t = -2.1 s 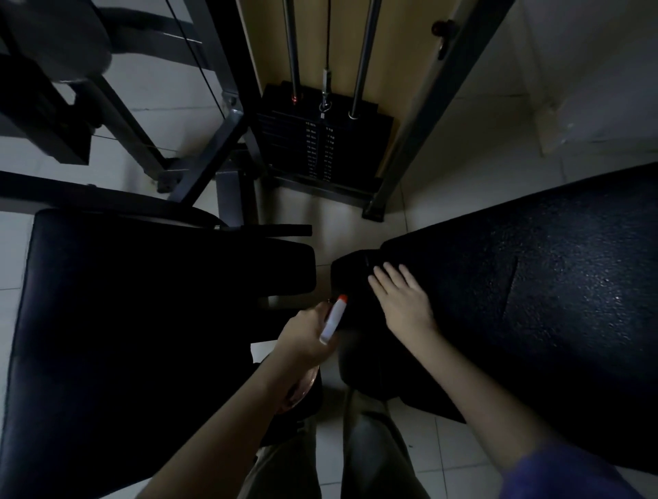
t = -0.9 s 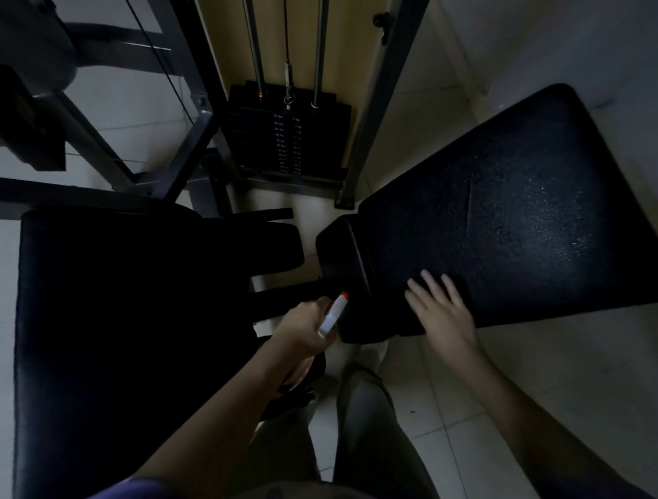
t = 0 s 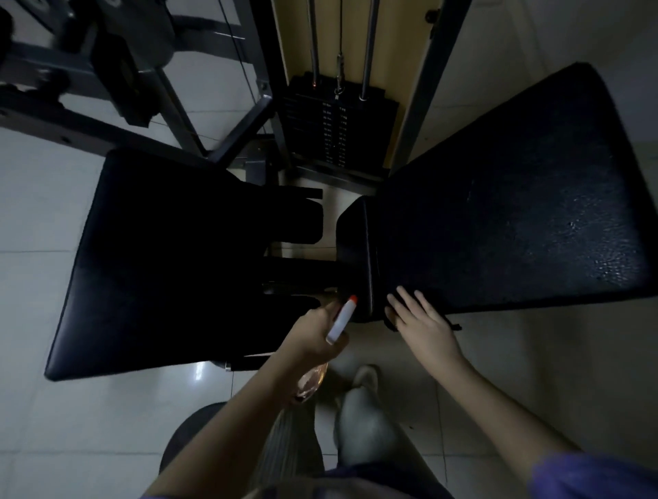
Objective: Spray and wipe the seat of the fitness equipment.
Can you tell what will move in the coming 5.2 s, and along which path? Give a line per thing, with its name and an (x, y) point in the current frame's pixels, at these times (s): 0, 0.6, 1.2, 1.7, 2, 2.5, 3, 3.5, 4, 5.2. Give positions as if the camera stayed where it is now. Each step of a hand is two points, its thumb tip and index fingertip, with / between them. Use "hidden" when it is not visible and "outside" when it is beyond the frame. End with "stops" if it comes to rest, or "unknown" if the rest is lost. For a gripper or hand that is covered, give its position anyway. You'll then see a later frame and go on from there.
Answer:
pink spray bottle with white and red nozzle: (319, 362) (336, 410) (373, 434) (496, 444) (613, 462) (599, 444) (568, 461) (530, 455) (516, 459) (418, 405)
black cloth: (408, 312) (423, 314) (591, 281) (646, 229) outside outside outside (635, 304) (501, 305) (407, 319)
left hand: (348, 328)/(344, 312) (360, 372)/(357, 359) (408, 397)/(400, 373) (532, 406)/(508, 380) (635, 401)/(613, 385) (618, 377)/(597, 383) (579, 389)/(544, 386) (522, 394)/(509, 399) (506, 398)/(489, 402) (405, 366)/(393, 357)
right hand: (417, 329)/(404, 314) (436, 342)/(418, 318) (589, 294)/(579, 246) (645, 232)/(628, 191) (652, 237)/(646, 202) (654, 240)/outside outside/(650, 201) (637, 306)/(588, 294) (505, 313)/(474, 312) (417, 323)/(385, 325)

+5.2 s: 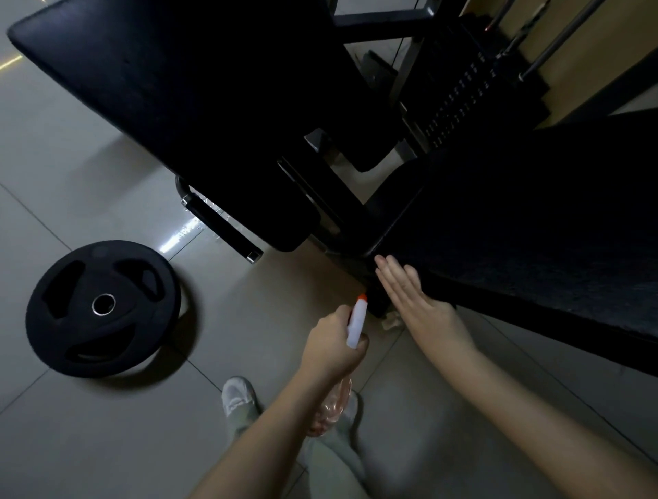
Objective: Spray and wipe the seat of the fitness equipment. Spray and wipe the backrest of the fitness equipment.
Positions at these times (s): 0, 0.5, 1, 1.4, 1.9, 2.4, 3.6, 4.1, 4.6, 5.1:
pink spray bottle with white and red nozzle: (338, 379) (331, 364) (324, 352) (302, 356) (290, 356) (274, 365) hidden hidden hidden hidden
black cloth: (403, 283) (401, 278) (370, 272) (356, 262) (347, 263) (349, 259) (33, 152) outside hidden outside
left hand: (358, 330)/(352, 315) (350, 316)/(344, 319) (341, 306)/(336, 304) (318, 310)/(314, 310) (303, 310)/(300, 309) (288, 314)/(286, 311) unknown
right hand: (409, 298)/(375, 269) (406, 303)/(393, 264) (373, 278)/(358, 253) (345, 282)/(324, 258) (340, 283)/(323, 260) (341, 292)/(323, 265) (7, 88)/(32, 93) outside unknown

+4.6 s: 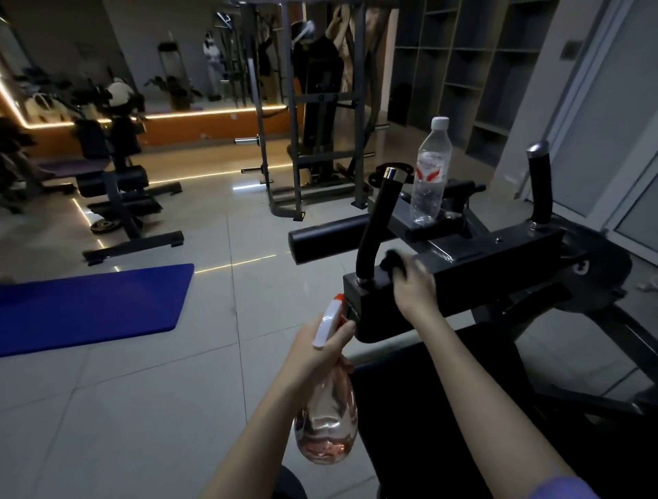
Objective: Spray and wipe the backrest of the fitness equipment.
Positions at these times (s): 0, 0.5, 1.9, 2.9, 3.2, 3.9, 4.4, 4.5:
pink spray bottle with white and red nozzle: (328, 395) (303, 338) (330, 256) (332, 329) (322, 337) (314, 329) (316, 325) (315, 323)
black cloth: (396, 268) (392, 264) (390, 259) (390, 259) (391, 263) (379, 176) (385, 167) (388, 162)
left hand: (364, 320)/(353, 325) (349, 281)/(353, 278) (371, 205)/(369, 212) (362, 268)/(356, 281) (349, 273)/(342, 289) (338, 269)/(330, 280) (345, 264)/(335, 279) (343, 263)/(335, 277)
right hand: (398, 266)/(394, 251) (393, 257)/(393, 256) (393, 256)/(390, 256) (393, 254)/(392, 255) (388, 256)/(390, 257) (376, 170)/(376, 166) (383, 162)/(386, 159) (389, 149)/(385, 157)

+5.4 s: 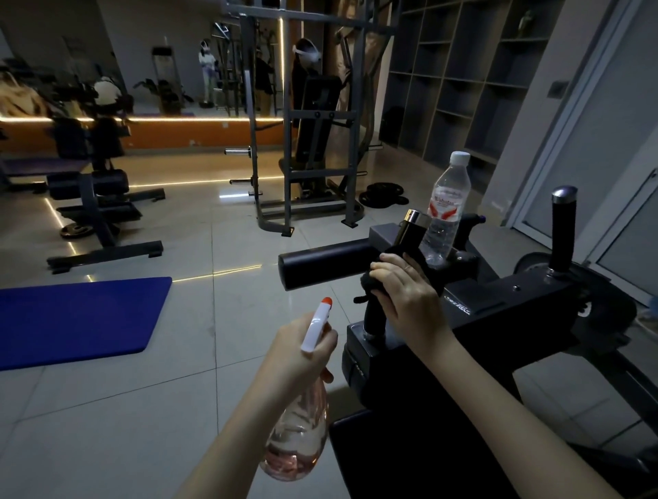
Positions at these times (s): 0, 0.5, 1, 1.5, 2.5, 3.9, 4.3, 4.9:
pink spray bottle with white and red nozzle: (302, 405) (294, 410) (294, 414) (303, 400) (310, 390) (298, 407) (291, 413) (289, 406)
black cloth: (389, 280) (389, 314) (387, 336) (427, 245) (392, 313) (393, 349) (376, 297) (381, 328)
left hand: (334, 326)/(326, 337) (328, 330)/(324, 339) (328, 331)/(322, 343) (335, 322)/(329, 335) (342, 322)/(333, 334) (328, 339)/(321, 349) (320, 341)/(316, 351) (318, 335)/(314, 343)
right hand: (377, 278)/(376, 272) (360, 325)/(358, 320) (356, 345)/(355, 348) (445, 224)/(449, 214) (395, 303)/(393, 291) (395, 341)/(389, 334) (362, 300)/(363, 297) (355, 346)/(353, 344)

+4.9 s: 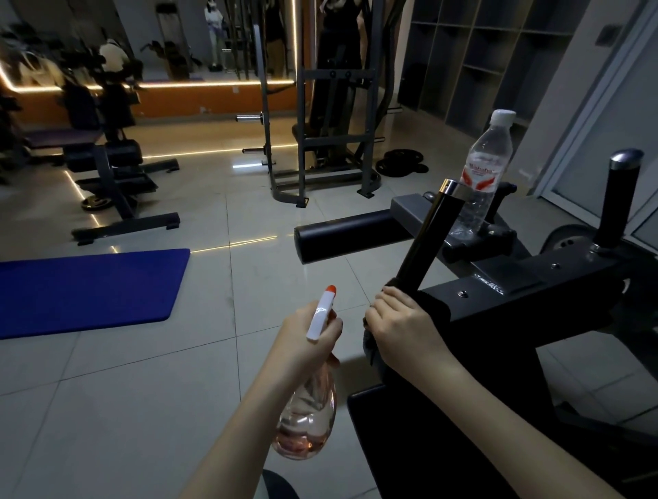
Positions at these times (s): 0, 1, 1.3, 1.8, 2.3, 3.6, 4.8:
pink spray bottle with white and red nozzle: (311, 389) (312, 375) (313, 376) (318, 368) (322, 369) (332, 376) (358, 397)
black cloth: (406, 309) (421, 264) (411, 278) (449, 204) (427, 235) (461, 213) (419, 329)
left hand: (340, 316)/(336, 325) (343, 305)/(338, 312) (345, 307)/(341, 313) (349, 298)/(344, 305) (354, 295)/(349, 303) (365, 298)/(357, 308) (405, 322)/(403, 323)
right hand: (378, 326)/(376, 324) (382, 268)/(390, 268) (378, 285)/(382, 283) (439, 194)/(447, 185) (395, 241)/(401, 244) (457, 213)/(476, 193) (431, 332)/(413, 308)

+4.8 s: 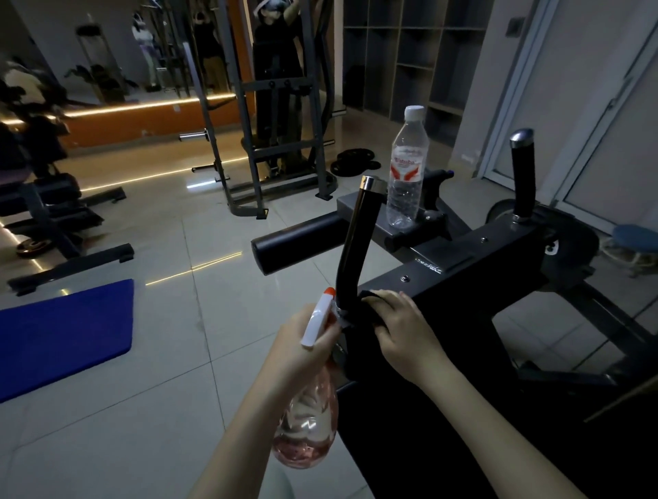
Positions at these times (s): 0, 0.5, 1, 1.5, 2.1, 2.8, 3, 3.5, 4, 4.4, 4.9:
pink spray bottle with white and red nozzle: (309, 395) (368, 391) (444, 334) (472, 239) (475, 210) (475, 221) (477, 228) (480, 233) (464, 217) stops
black cloth: (367, 319) (449, 275) (510, 249) (523, 244) (535, 232) (534, 233) (536, 233) (536, 234) (530, 212) (534, 194) (529, 203)
left hand: (346, 315)/(345, 316) (409, 322)/(401, 330) (474, 273)/(476, 270) (503, 195)/(504, 186) (510, 174)/(508, 176) (512, 186)/(524, 182) (515, 193)/(521, 196) (516, 199)/(522, 206) (500, 179)/(505, 174) (496, 179)/(492, 180) (492, 179)/(482, 180)
right hand: (377, 320)/(360, 301) (445, 278)/(448, 257) (504, 246)/(514, 237) (525, 237)/(536, 233) (527, 231)/(545, 229) (526, 233)/(545, 230) (528, 233)/(547, 229) (529, 235)/(542, 231) (535, 204)/(543, 207) (539, 187)/(543, 180) (526, 202)/(540, 190)

